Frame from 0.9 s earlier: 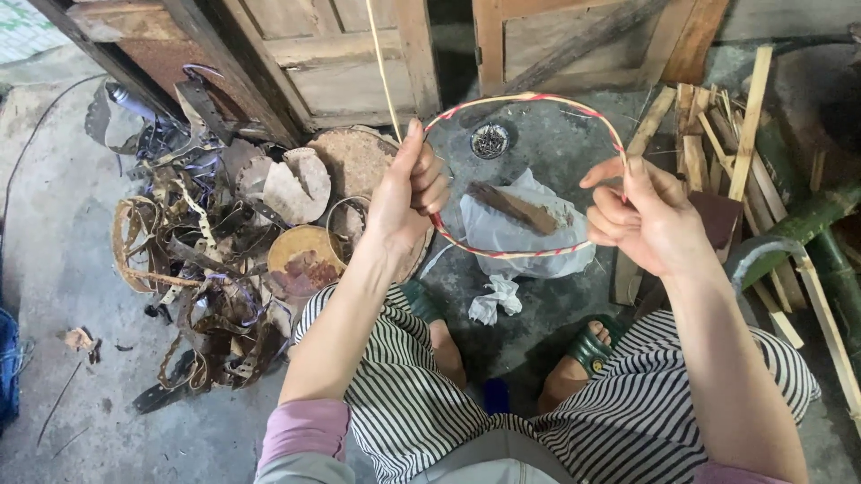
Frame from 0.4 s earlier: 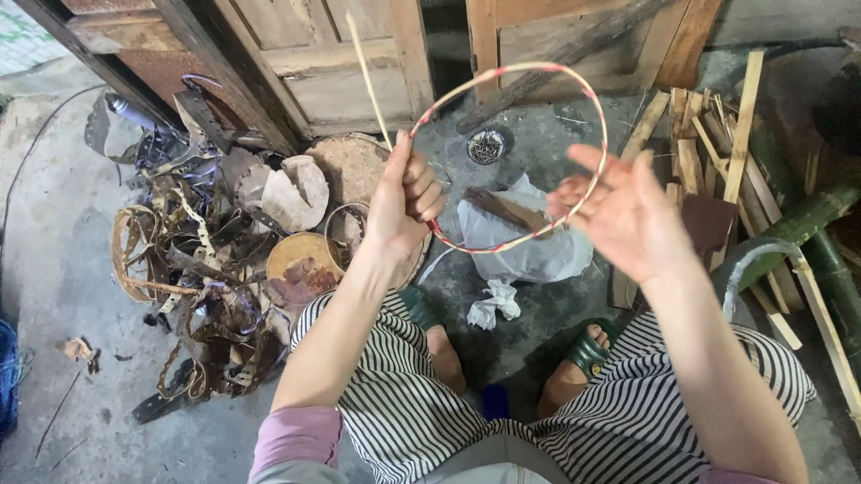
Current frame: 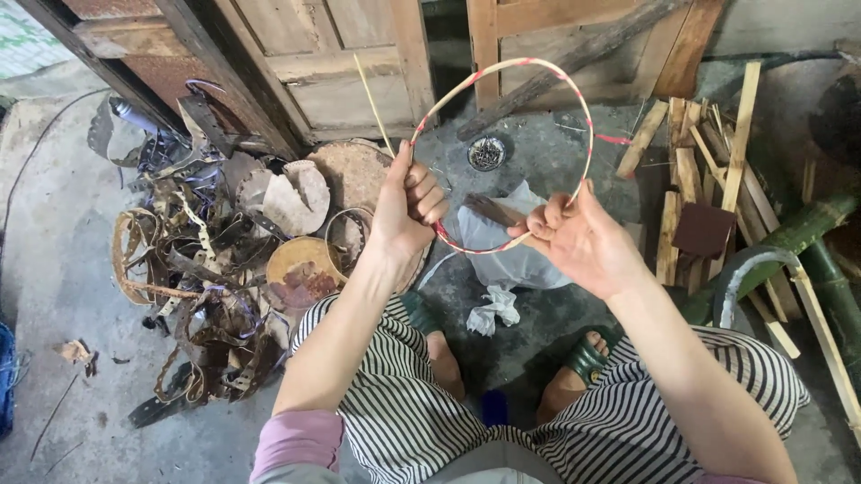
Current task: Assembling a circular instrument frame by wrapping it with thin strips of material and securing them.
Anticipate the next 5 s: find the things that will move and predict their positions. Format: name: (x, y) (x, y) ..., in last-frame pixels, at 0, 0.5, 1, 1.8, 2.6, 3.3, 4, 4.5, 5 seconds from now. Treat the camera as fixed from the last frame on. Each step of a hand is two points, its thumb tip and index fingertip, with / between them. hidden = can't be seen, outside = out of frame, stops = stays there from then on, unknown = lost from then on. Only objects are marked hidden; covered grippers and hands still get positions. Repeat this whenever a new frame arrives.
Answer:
bamboo hoop wrapped with red string: (500, 156) (496, 162) (533, 212) (521, 255) (507, 232) (508, 217) (530, 181) (520, 184) (532, 136)
left hand: (408, 140)/(402, 189) (400, 141)/(395, 192) (399, 149)/(455, 192) (440, 183)/(460, 229) (423, 149)/(427, 199) (396, 142)/(419, 191) (436, 171)/(465, 178) (415, 169)/(441, 165) (487, 190)/(491, 172)
right hand: (588, 181)/(555, 223) (585, 191)/(561, 236) (640, 171)/(609, 204) (647, 175)/(560, 203) (603, 171)/(561, 219) (609, 173)/(590, 242) (624, 159)/(610, 153) (599, 187)/(586, 173) (562, 204)/(561, 192)

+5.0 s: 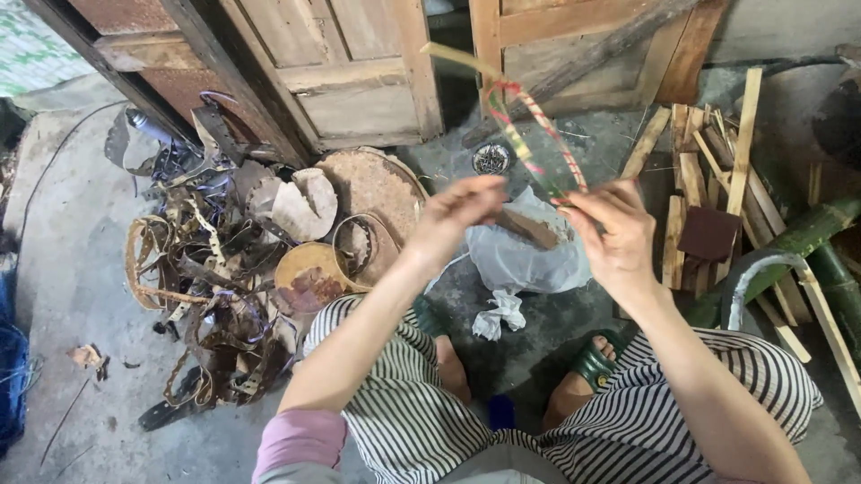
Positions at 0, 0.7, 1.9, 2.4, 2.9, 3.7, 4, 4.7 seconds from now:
bamboo hoop wrapped with red string: (537, 141) (555, 148) (509, 259) (514, 209) (565, 202) (574, 173) (574, 167) (599, 148)
left hand: (493, 194)/(497, 177) (459, 184)/(469, 189) (482, 200)/(496, 198) (482, 159)/(492, 159) (485, 169)/(459, 125) (532, 230)/(509, 216) (536, 208)/(508, 213) (557, 251)/(560, 193)
right hand: (567, 208)/(566, 196) (630, 175)/(675, 127) (581, 244)/(535, 243) (539, 249)/(520, 259) (541, 245)/(543, 252) (545, 234)/(552, 235) (546, 213)/(551, 221) (580, 168)/(565, 179)

